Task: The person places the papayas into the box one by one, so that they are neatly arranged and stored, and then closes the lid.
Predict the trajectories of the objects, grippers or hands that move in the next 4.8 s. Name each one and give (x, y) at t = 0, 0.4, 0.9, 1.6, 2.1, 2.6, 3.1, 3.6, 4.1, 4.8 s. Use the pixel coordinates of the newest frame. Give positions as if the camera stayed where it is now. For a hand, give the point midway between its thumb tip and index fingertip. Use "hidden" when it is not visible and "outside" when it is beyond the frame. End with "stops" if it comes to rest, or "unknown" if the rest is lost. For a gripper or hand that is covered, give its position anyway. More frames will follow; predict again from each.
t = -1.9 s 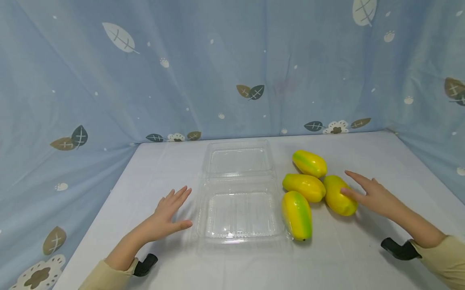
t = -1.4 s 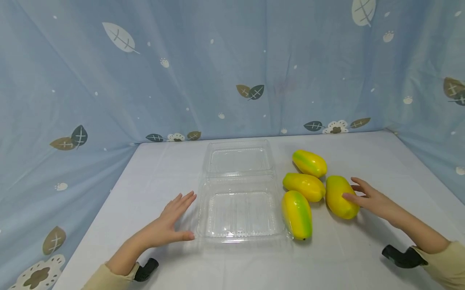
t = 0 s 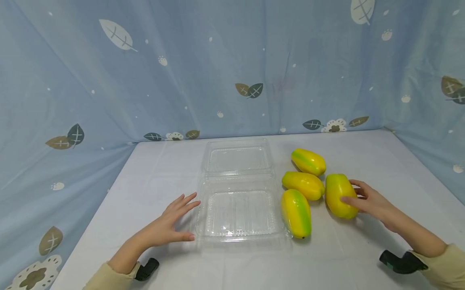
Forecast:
yellow papaya: (341, 197) (343, 187) (341, 174) (325, 158) (312, 152) (300, 147) (281, 145) (253, 148) (232, 158) (224, 177)
right hand: (348, 191) (350, 181) (347, 168) (330, 151) (317, 145) (304, 140) (283, 138) (255, 143) (233, 154) (223, 175)

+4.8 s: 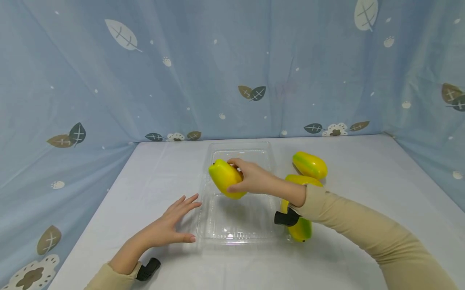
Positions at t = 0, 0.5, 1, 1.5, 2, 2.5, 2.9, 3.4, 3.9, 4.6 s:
yellow papaya: (227, 179) (222, 190) (219, 193) (218, 192) (219, 193) (225, 199) (235, 206) stops
yellow papaya with green stripe: (298, 221) (298, 221) (298, 221) (298, 221) (298, 221) (298, 221) (298, 221) (298, 221) (298, 221) (304, 213)
right hand: (225, 177) (219, 188) (216, 194) (215, 194) (216, 195) (216, 194) (219, 178) (262, 163) (295, 188) (298, 213)

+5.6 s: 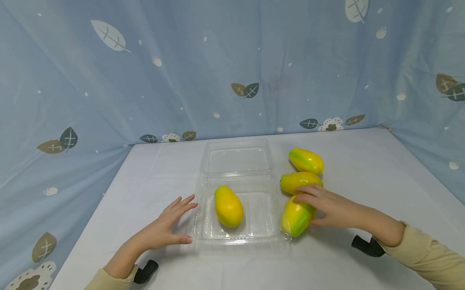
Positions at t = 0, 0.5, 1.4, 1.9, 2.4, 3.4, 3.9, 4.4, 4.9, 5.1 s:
yellow papaya with green stripe: (299, 215) (304, 214) (308, 197) (281, 195) (252, 210) (218, 222) (222, 220) (217, 222) (212, 222) (212, 222)
right hand: (301, 215) (307, 217) (309, 200) (284, 197) (256, 211) (221, 227) (223, 225) (218, 226) (216, 225) (218, 222)

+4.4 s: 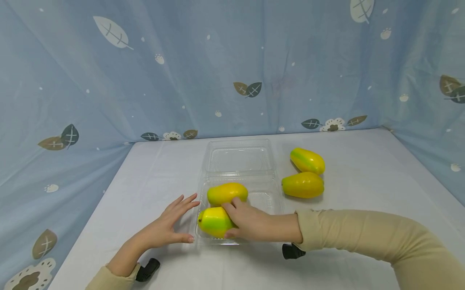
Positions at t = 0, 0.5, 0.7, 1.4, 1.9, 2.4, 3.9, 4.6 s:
yellow papaya: (303, 184) (303, 184) (303, 184) (303, 184) (303, 184) (302, 185) (305, 181) (292, 185)
right hand: (220, 226) (218, 224) (220, 222) (248, 191) (282, 179) (301, 186) (310, 184) (297, 187)

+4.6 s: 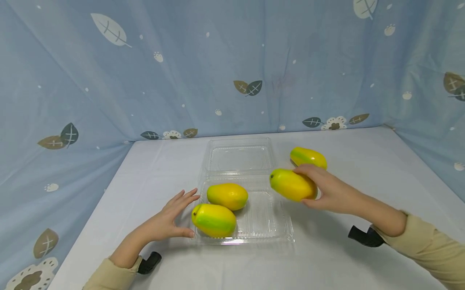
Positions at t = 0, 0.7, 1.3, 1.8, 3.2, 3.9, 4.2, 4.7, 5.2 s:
yellow papaya: (294, 185) (271, 198) (258, 213) (256, 223) stops
right hand: (298, 187) (276, 201) (261, 215) (259, 223) (292, 169) (249, 170) (233, 185) (223, 198) (226, 200)

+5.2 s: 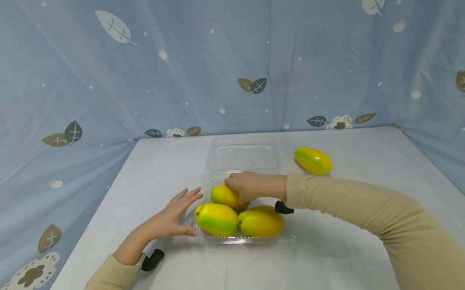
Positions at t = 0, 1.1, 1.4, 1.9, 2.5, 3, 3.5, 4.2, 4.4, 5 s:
yellow papaya: (230, 196) (222, 190) stops
right hand: (229, 199) (224, 191) (226, 190) (250, 162) (290, 143) (308, 149) (316, 155) (320, 159) (320, 160) (317, 156)

